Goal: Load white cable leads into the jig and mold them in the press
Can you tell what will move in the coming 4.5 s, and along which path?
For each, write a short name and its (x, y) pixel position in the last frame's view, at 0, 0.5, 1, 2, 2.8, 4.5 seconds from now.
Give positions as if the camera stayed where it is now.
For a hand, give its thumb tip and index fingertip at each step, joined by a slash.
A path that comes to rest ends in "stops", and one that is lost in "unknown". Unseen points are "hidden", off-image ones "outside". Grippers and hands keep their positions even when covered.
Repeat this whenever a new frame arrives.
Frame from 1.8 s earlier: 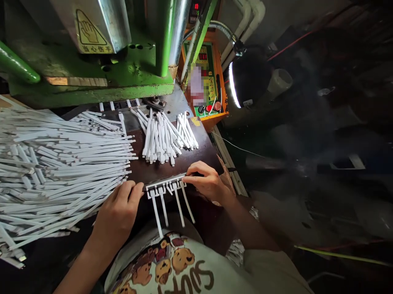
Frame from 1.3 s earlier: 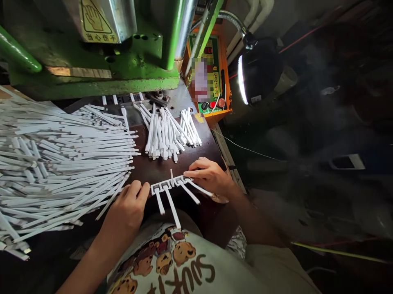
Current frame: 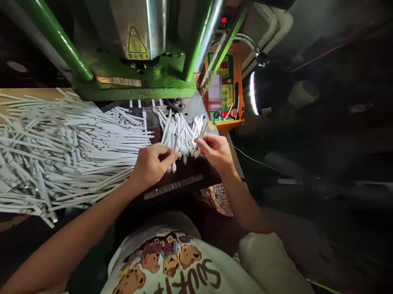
metal jig bar: (174, 186) (174, 186) (174, 186) (174, 186) (163, 186) (168, 188)
white cable lead: hidden hidden (185, 167) (184, 196) (185, 198) (181, 200)
white cable lead: hidden hidden hidden hidden (75, 197) (158, 205)
white cable lead: hidden hidden hidden hidden (210, 179) (192, 195)
left hand: (178, 154)/(170, 164) (138, 165)/(136, 167) unknown
right hand: (196, 142)/(200, 152) (155, 150)/(155, 153) (178, 171)/(176, 174) (161, 163)/(160, 166) (189, 181)/(185, 182) unknown

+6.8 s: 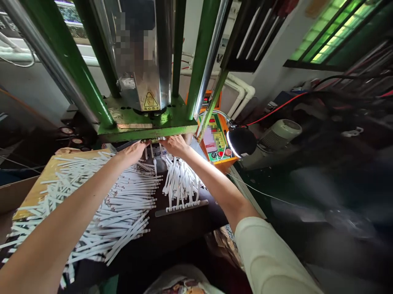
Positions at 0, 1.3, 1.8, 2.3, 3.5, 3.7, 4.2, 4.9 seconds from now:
metal jig bar: (182, 207) (182, 207) (182, 207) (182, 209) (190, 225) (195, 222) stops
white plastic runner: (183, 206) (183, 206) (183, 206) (183, 208) (255, 231) hidden hidden hidden
right hand: (166, 143)/(163, 143) (221, 217)/(209, 205) (220, 216)/(210, 205) (201, 212)/(199, 201) (281, 227)/(276, 222) (219, 225)/(214, 216) (192, 167)/(199, 176) (181, 233)/(173, 229)

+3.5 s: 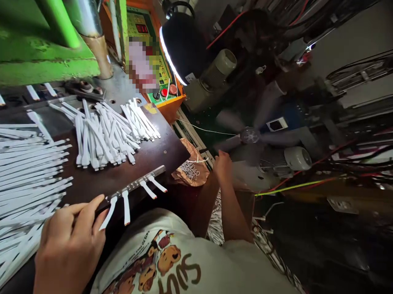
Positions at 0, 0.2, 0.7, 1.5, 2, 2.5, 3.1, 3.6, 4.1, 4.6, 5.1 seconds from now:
metal jig bar: (132, 187) (137, 183) (133, 186) (133, 186) (133, 186) (97, 218) (97, 218) (99, 211) (92, 211) (92, 211) (115, 196)
white cable lead: hidden hidden hidden hidden hidden (63, 279) (80, 256) (84, 249) (87, 233) (87, 233) (110, 214)
white cable lead: hidden hidden hidden hidden hidden (111, 190) (113, 236) (113, 229) (115, 213) (115, 213) (133, 199)
white cable lead: hidden hidden hidden hidden outside outside outside outside (14, 233) outside (100, 217)
white cable lead: hidden hidden hidden hidden hidden hidden hidden hidden hidden (91, 165) (159, 182)
left hand: (102, 219)/(102, 190) (111, 215)/(126, 197) (110, 154)/(103, 174) (16, 166)/(27, 165) unknown
right hand: (217, 151)/(214, 148) (168, 172)/(161, 166) (116, 112)/(132, 123) (123, 200)/(111, 201) (84, 214)/(79, 207) (103, 202)/(104, 205) (109, 215)/(104, 219) (111, 211)/(105, 215) (46, 187)/(50, 189) (78, 177)/(81, 181) (123, 195)/(119, 199)

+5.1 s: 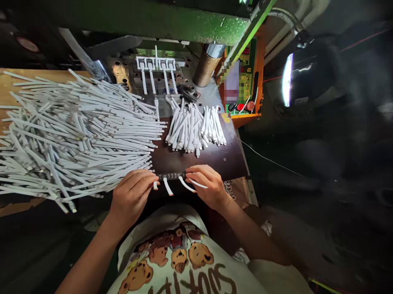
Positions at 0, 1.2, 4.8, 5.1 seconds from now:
metal jig bar: (160, 64) hidden (188, 163) (188, 163)
white plastic runner: (156, 60) hidden (189, 161) (189, 161)
white cable lead: (187, 185) (178, 188) hidden hidden
white cable lead: (198, 185) (185, 187) hidden hidden

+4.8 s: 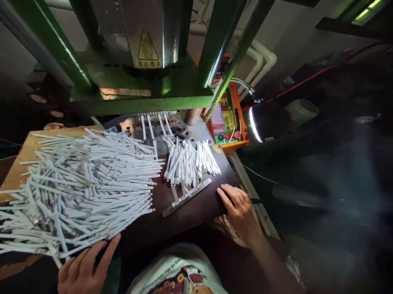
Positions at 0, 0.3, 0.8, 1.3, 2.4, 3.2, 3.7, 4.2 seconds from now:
metal jig bar: (187, 198) (187, 198) (187, 198) (187, 198) (187, 206) stops
white plastic runner: (188, 195) (188, 195) (188, 195) (188, 195) (220, 189) hidden hidden hidden
left hand: (99, 252)/(116, 238) (101, 246)/(116, 237) (100, 254)/(115, 241) (127, 252)/(129, 239) (162, 219)/(163, 222) (180, 192)/(173, 204) unknown
right hand: (230, 205)/(217, 190) (230, 203)/(216, 191) (230, 202)/(217, 191) (215, 216)/(215, 194) (234, 174)/(226, 170) (217, 178)/(213, 181) (196, 164)/(208, 161) (193, 173)/(191, 163)

